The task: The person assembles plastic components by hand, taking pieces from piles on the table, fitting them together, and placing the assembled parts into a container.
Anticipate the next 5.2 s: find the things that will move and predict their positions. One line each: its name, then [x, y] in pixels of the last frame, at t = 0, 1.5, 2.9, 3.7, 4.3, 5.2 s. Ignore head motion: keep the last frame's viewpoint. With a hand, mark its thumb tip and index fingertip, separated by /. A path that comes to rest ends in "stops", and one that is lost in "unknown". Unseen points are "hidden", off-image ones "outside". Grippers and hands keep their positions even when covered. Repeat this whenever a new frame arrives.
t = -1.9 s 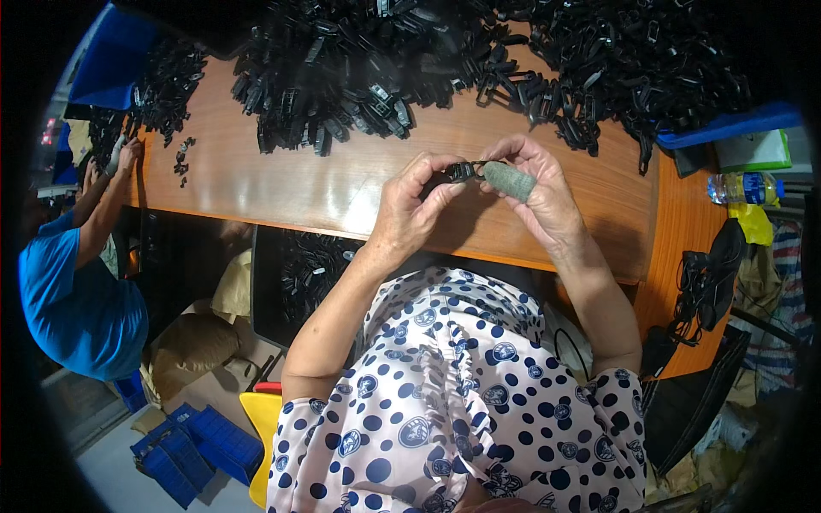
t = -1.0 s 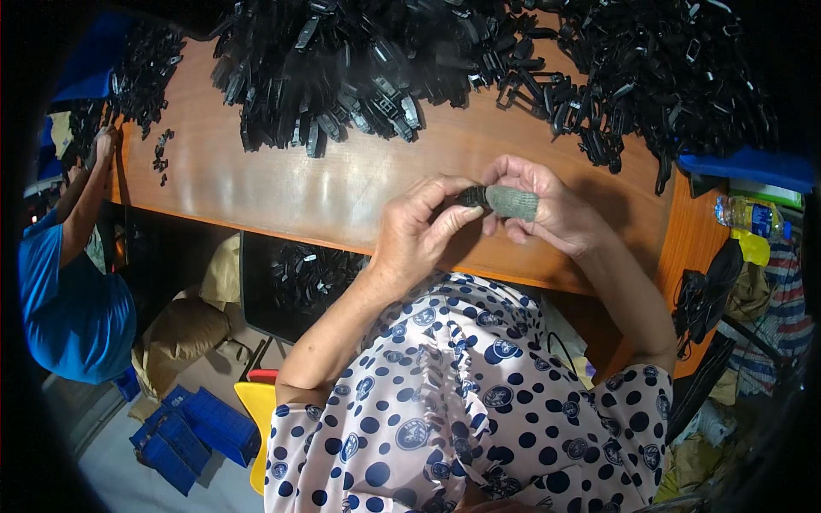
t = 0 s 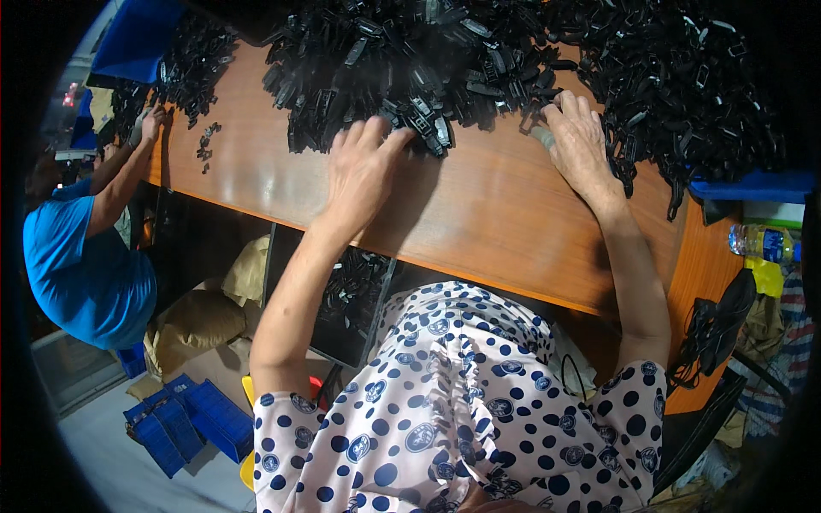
black plastic clip body: hidden [490, 231] [422, 154] hidden hidden hidden
black plastic clip body: hidden hidden hidden [462, 168] [498, 224] [463, 222]
black plastic loop frame: hidden hidden hidden [522, 155] [520, 228] [473, 231]
left hand: [390, 154]/[404, 131] [498, 251]/[499, 230] [437, 152]/[436, 148] [456, 163]/[456, 145] [498, 237]/[500, 207] [462, 239]/[465, 213]
right hand: [545, 128]/[552, 117] [518, 237]/[502, 217] [521, 158]/[517, 120] [527, 165]/[527, 142] [524, 240]/[518, 215] [488, 246]/[460, 201]

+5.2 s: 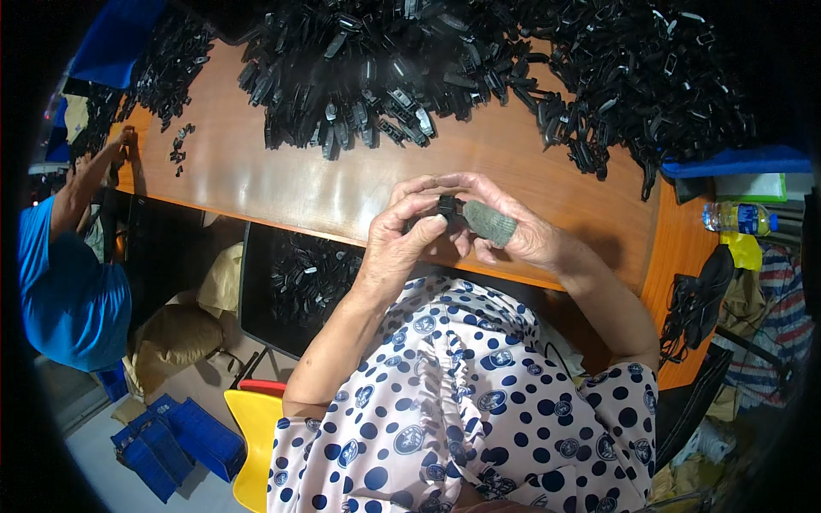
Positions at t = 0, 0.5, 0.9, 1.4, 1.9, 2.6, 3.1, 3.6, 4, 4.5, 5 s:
black plastic clip body: hidden hidden hidden hidden hidden [455, 179] [489, 175] [467, 173] [481, 193] [478, 220] [484, 222]
black plastic loop frame: hidden hidden hidden hidden hidden [529, 127] [522, 140] [514, 157] [506, 192] [494, 221] [497, 228]
black plastic loop frame: hidden hidden hidden hidden hidden hidden [505, 160] [465, 145] stops
left hand: [447, 223]/[448, 199] [436, 205]/[452, 187] [433, 212]/[445, 197] [340, 227]/[329, 206] [381, 146]/[387, 136] [468, 198]/[465, 169] [491, 183]/[496, 173] [474, 186]/[473, 164] [482, 206]/[485, 182] [480, 232]/[481, 206] [488, 238]/[485, 214]
right hand: [477, 225]/[443, 185] [474, 219]/[429, 172] [447, 228]/[420, 171] [517, 155]/[518, 129] [529, 99]/[533, 90] [531, 134]/[537, 137] [513, 193]/[513, 176] [523, 171]/[514, 153] [507, 211]/[500, 183] [499, 224]/[496, 213] [495, 234]/[483, 205]

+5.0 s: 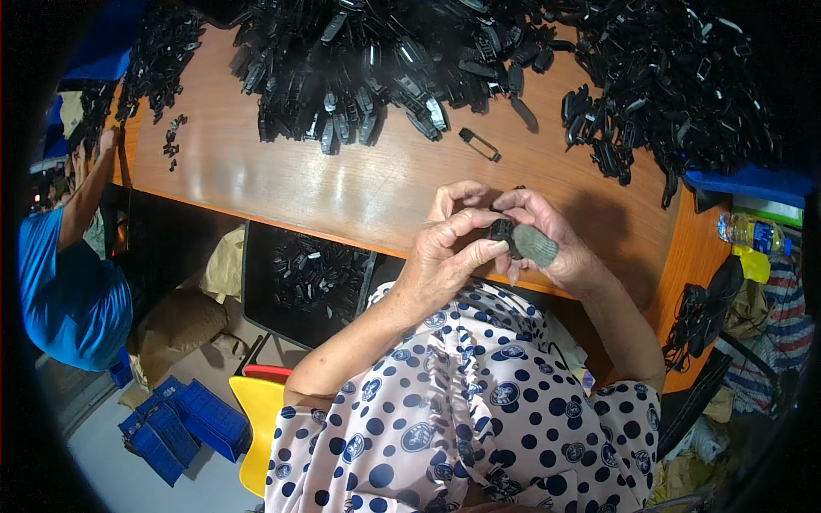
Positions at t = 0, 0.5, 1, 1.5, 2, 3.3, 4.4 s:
black plastic clip body: [499, 231] [494, 200] hidden hidden hidden hidden hidden
black plastic loop frame: [480, 144] [480, 144] [490, 160] [500, 178] [505, 193] hidden hidden
black plastic clip body: hidden hidden hidden [473, 180] [485, 195] [443, 171] hidden
left hand: [502, 249]/[500, 221] [484, 195]/[491, 191] [406, 117]/[417, 98] [479, 197]/[471, 166] [483, 209]/[481, 185] [463, 165]/[465, 165] [494, 207]/[491, 182]
right hand: [511, 247]/[498, 211] [499, 226]/[480, 170] [486, 132]/[482, 104] [525, 183]/[521, 162] [526, 199]/[523, 180] [513, 211]/[500, 158] [543, 206]/[541, 186]

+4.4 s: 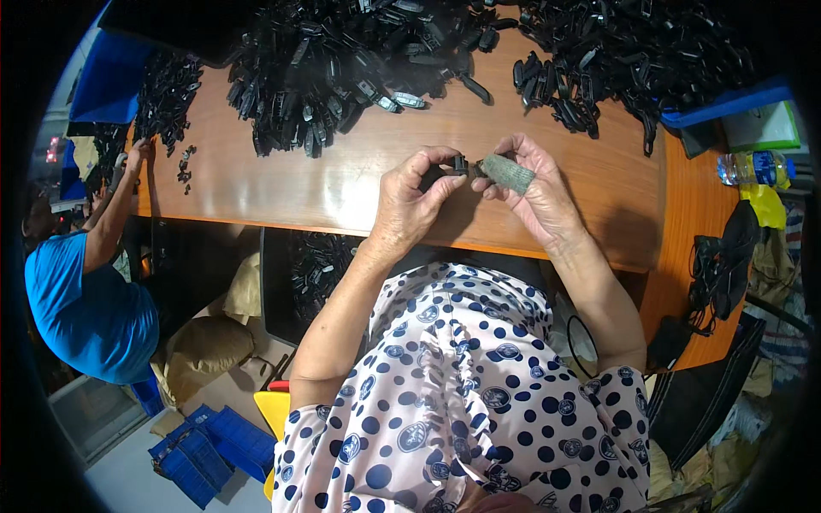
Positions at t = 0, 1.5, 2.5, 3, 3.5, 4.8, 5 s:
black plastic clip body: [455, 165] [427, 204] hidden hidden hidden hidden hidden
black plastic clip body: hidden hidden hidden hidden [419, 106] [461, 188] [465, 194]
black plastic loop frame: hidden hidden hidden hidden [546, 87] [483, 189] [484, 194]
left hand: [459, 179]/[452, 157] [432, 219]/[430, 203] [363, 193]/[359, 170] [463, 109]/[469, 98] [394, 112]/[404, 101] [468, 201]/[466, 179] [464, 206]/[462, 185]
right hand: [498, 164]/[497, 148] [440, 199]/[439, 188] [487, 139]/[481, 124] [545, 105]/[525, 94] [550, 102]/[544, 81] [499, 187]/[495, 177] [499, 193]/[495, 182]

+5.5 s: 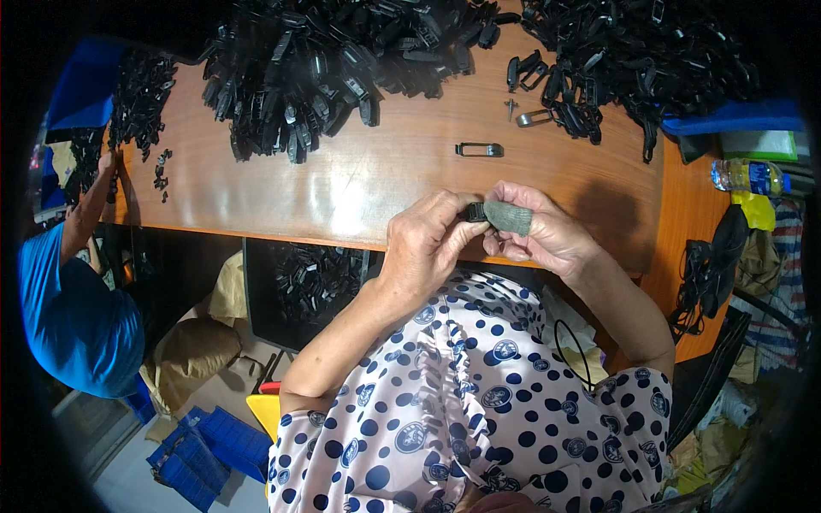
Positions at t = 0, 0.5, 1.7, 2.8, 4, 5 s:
black plastic clip body: [472, 212] [477, 201] [418, 177] hidden hidden hidden
black plastic loop frame: [478, 149] [478, 149] hidden [445, 158] [451, 207] [424, 251]
black plastic clip body: hidden hidden hidden hidden [425, 203] [414, 246]
left hand: [481, 227]/[475, 205] [484, 218]/[483, 192] [418, 193]/[419, 173] [354, 125]/[370, 107] [431, 221]/[424, 186] [420, 266]/[408, 240]
right hand: [493, 213]/[485, 212] [499, 200]/[483, 186] [474, 141]/[474, 128] [458, 168]/[449, 155] [472, 210]/[458, 192] [420, 255]/[414, 230]

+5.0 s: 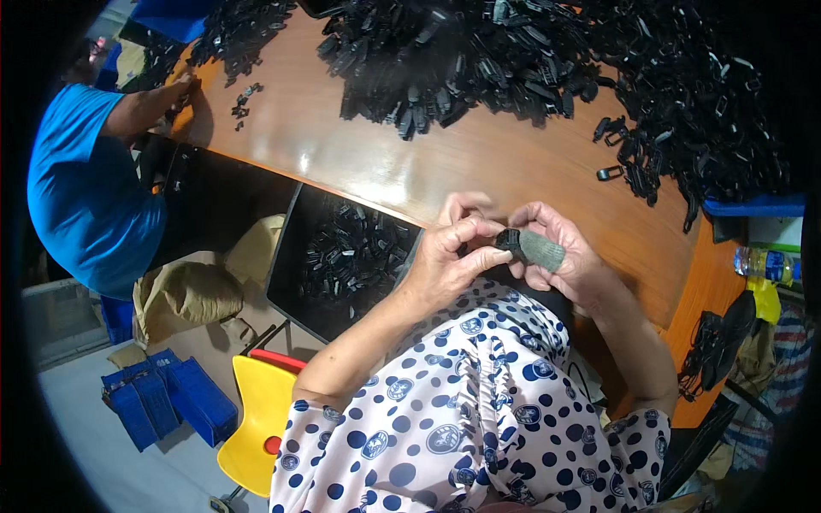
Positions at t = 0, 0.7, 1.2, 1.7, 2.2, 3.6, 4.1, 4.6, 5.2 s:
black plastic loop frame: [611, 172] [611, 172] [603, 163] [518, 183] [548, 204] [588, 203] hidden hidden hidden
black plastic clip body: hidden hidden hidden [446, 174] [527, 201] [579, 193] [528, 131] hidden hidden
black plastic clip body: hidden hidden hidden hidden hidden hidden hidden [535, 131] [562, 192]
black plastic loop frame: hidden hidden hidden hidden hidden hidden hidden [616, 117] [591, 197]
left hand: [505, 259]/[501, 234] [382, 203]/[372, 177] [417, 135]/[404, 119] [439, 157]/[432, 138] [531, 212]/[528, 185] [579, 205]/[579, 186] [541, 138]/[543, 134] [539, 146]/[530, 130] [563, 210]/[561, 183]
right hand: [517, 245]/[507, 226] [540, 225]/[542, 195] [610, 172]/[608, 159] [530, 190]/[531, 177] [561, 213]/[564, 196] [593, 209]/[565, 171] [599, 159]/[591, 128] [599, 140]/[605, 140] [594, 212]/[591, 190]

